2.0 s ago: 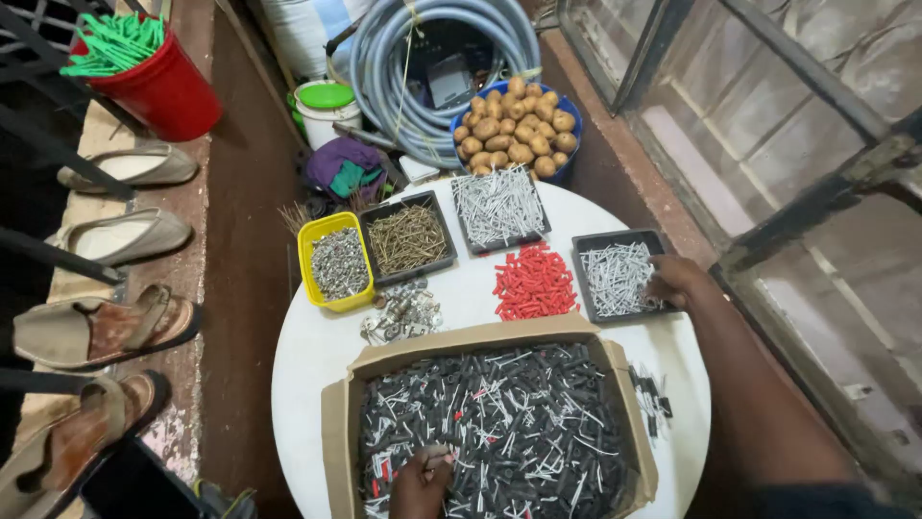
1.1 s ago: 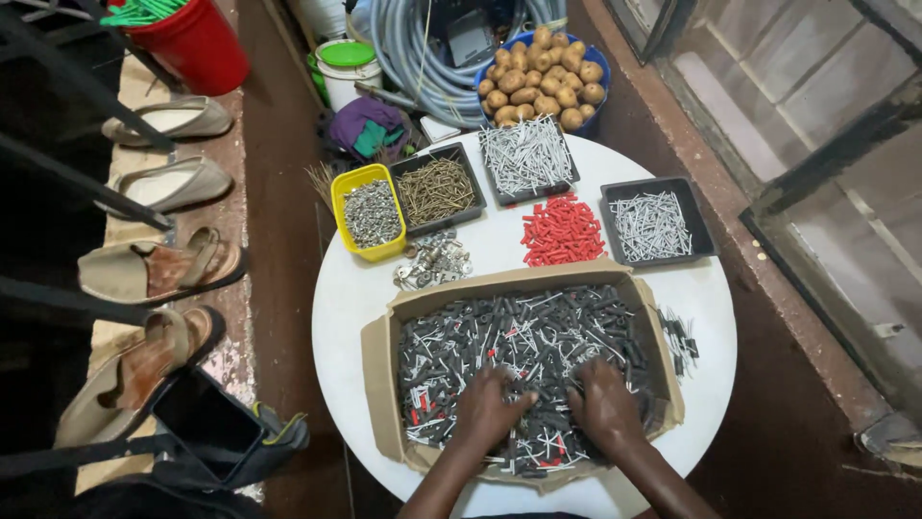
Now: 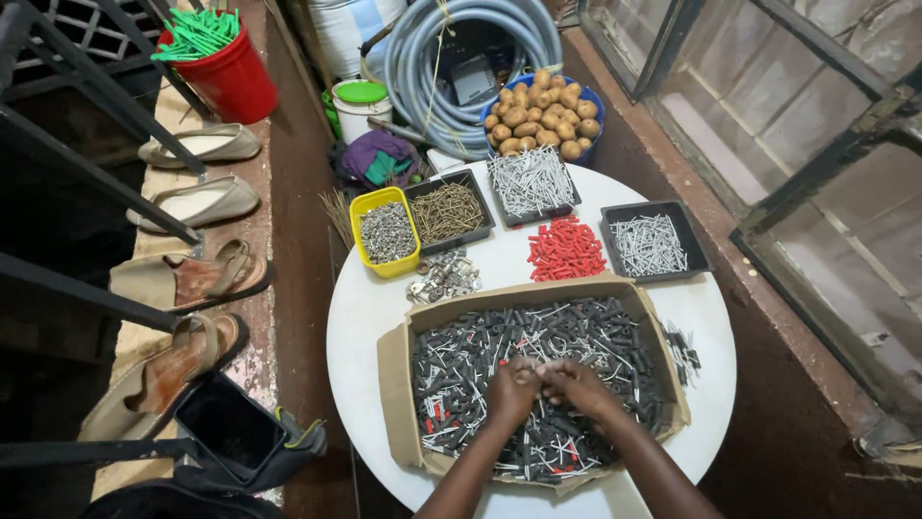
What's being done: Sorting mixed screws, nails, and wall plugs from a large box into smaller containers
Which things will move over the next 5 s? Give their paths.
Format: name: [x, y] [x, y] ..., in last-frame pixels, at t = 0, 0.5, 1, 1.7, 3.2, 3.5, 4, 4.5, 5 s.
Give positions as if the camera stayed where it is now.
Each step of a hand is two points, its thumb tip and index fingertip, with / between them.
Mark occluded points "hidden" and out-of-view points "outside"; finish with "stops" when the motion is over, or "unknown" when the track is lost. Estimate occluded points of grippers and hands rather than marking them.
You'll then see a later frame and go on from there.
bunch of silver nails: [524, 373] [486, 353] [485, 336] hidden [456, 375] [463, 383] [488, 381] [453, 392] [453, 394]
left hand: [536, 371]/[540, 371] [498, 349]/[496, 344] [497, 337]/[494, 331] [500, 388]/[493, 380] [449, 353]/[463, 374] [466, 369]/[469, 358] [469, 348]/[498, 360] [446, 366]/[457, 385] [451, 367]/[455, 384]
right hand: [543, 373]/[541, 375] [543, 398]/[533, 386] [585, 365]/[593, 368] [541, 355]/[547, 353] [521, 369]/[539, 360] [529, 368]/[542, 363] [500, 382]/[498, 383] [479, 370]/[494, 376] [491, 359]/[500, 363]

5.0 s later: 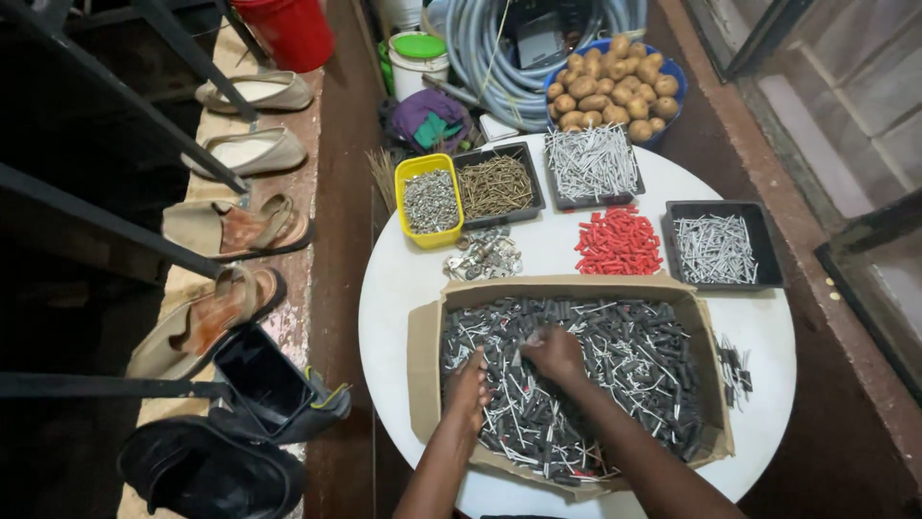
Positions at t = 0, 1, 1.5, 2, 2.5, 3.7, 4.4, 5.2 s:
left hand: [481, 348]/[483, 366] [474, 350]/[480, 368] [473, 365]/[475, 368] [473, 354]/[485, 377] [489, 362]/[490, 375] [477, 355]/[485, 367] [469, 355]/[487, 375] [477, 350]/[487, 372]
right hand: [523, 346]/[532, 351] [699, 347]/[688, 346] [731, 375]/[736, 377] [529, 364]/[535, 363] [541, 364]/[536, 364] [549, 360]/[554, 354] [521, 370]/[538, 372] [526, 351]/[529, 364]

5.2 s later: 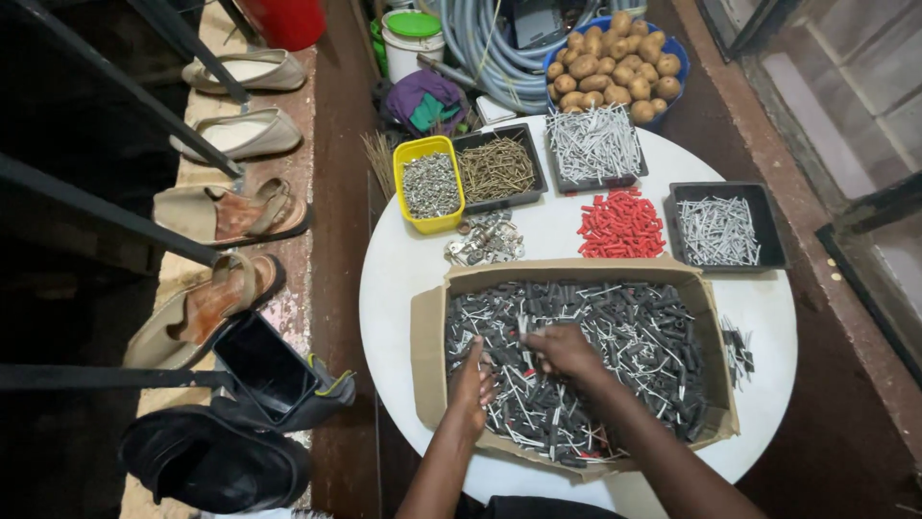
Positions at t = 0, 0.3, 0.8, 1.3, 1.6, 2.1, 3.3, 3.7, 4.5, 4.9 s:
bunch of silver nails: [483, 368] [478, 367] [471, 361] [476, 371] [476, 372] [472, 379] [526, 383] [530, 387] [474, 376] [474, 375]
nail with black wall plug: [523, 333] [626, 346] [734, 361] hidden hidden hidden hidden hidden hidden hidden
left hand: [479, 337]/[489, 358] [476, 339]/[482, 360] [461, 339]/[482, 357] [468, 344]/[479, 370] [468, 349]/[480, 373] [464, 354]/[476, 378] [537, 358]/[538, 359] [536, 361]/[545, 366] [474, 360]/[483, 360] [470, 349]/[473, 374]
right hand: [528, 337]/[531, 350] [626, 345]/[624, 351] [729, 360]/[737, 380] [707, 314]/[706, 305] [541, 349]/[539, 349] [506, 337]/[527, 344] [532, 386]/[531, 382] [535, 391]/[531, 389] [722, 360]/[729, 363] [746, 361]/[748, 361]

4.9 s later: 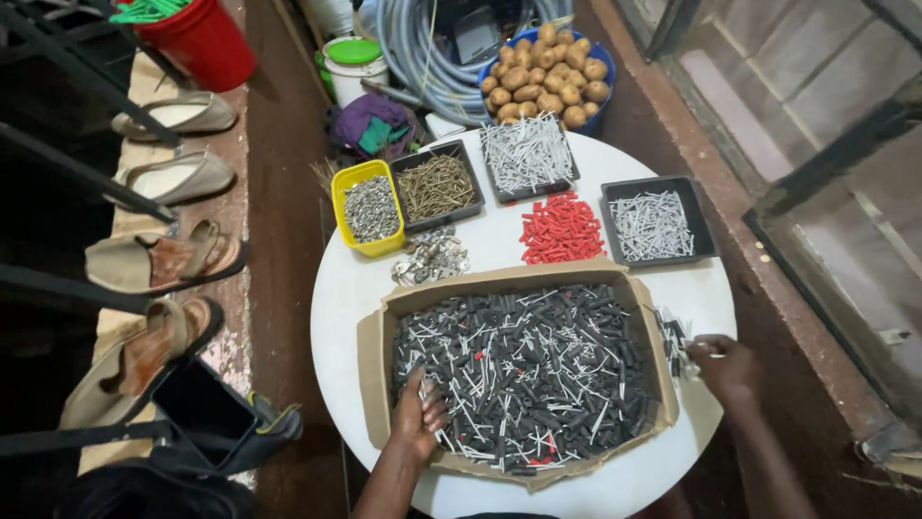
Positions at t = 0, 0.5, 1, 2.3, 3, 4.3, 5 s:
bunch of silver nails: [428, 392] [434, 416] [422, 397] [500, 367] [463, 390] [483, 384] [513, 374]
left hand: [423, 367]/[426, 391] [426, 376]/[426, 398] [416, 366]/[421, 392] [486, 337]/[500, 347] [452, 343]/[458, 375] [492, 352]/[494, 359] [539, 370]/[535, 376]
right hand: [690, 348]/[693, 347] [506, 434]/[528, 452] [534, 408]/[538, 408] [522, 412]/[542, 418] [539, 382]/[562, 382] [620, 388]/[636, 399] [540, 377]/[543, 380]

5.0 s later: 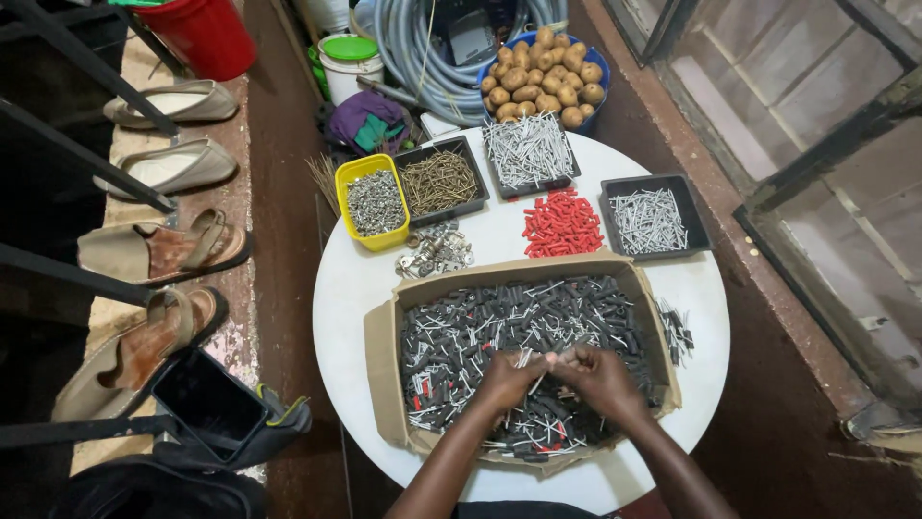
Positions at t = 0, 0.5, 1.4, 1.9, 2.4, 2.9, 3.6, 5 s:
bunch of silver nails: [526, 362] [534, 374] [627, 242] hidden hidden hidden hidden hidden
left hand: [553, 356]/[547, 364] [542, 360]/[547, 383] [634, 216]/[642, 213] [657, 171]/[637, 192] [495, 380]/[479, 354] [496, 407]/[470, 382] [507, 401]/[479, 385] [460, 431]/[464, 408]
right hand: [553, 364]/[555, 367] [580, 324]/[579, 328] [563, 390]/[567, 369] [558, 393]/[579, 364] [541, 404]/[546, 376] [559, 332]/[555, 320] [492, 302]/[493, 304] [524, 389]/[521, 364]

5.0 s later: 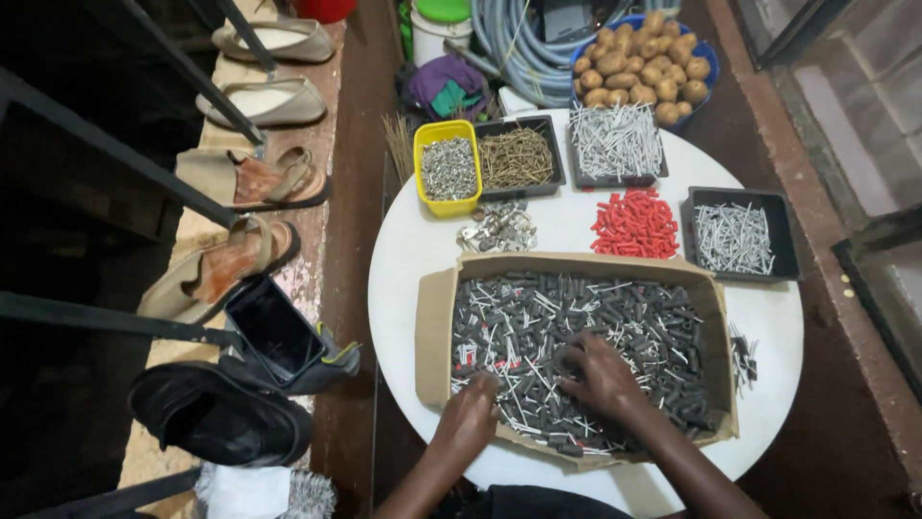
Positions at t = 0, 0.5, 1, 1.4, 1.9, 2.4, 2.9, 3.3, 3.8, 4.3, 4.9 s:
small bunch of silver nails: hidden hidden [515, 343] hidden hidden hidden [504, 371] [555, 387] [533, 407] [529, 388] [441, 353]
left hand: [491, 408]/[499, 388] [519, 398]/[509, 364] [527, 343]/[529, 339] [488, 375]/[497, 366] [495, 377]/[494, 370] [512, 375]/[503, 353] [524, 377]/[519, 369] [559, 384]/[563, 389] [544, 395]/[550, 405] [520, 348]/[543, 360] [435, 317]/[446, 338]
right hand: [560, 382]/[561, 357] [621, 372]/[619, 358] [601, 378]/[600, 359] [540, 398]/[543, 383] [536, 436]/[536, 427] [525, 414]/[532, 425] [546, 390]/[552, 386] [560, 365]/[554, 365] [654, 311]/[648, 312] [529, 373]/[534, 356] [469, 362]/[466, 355]

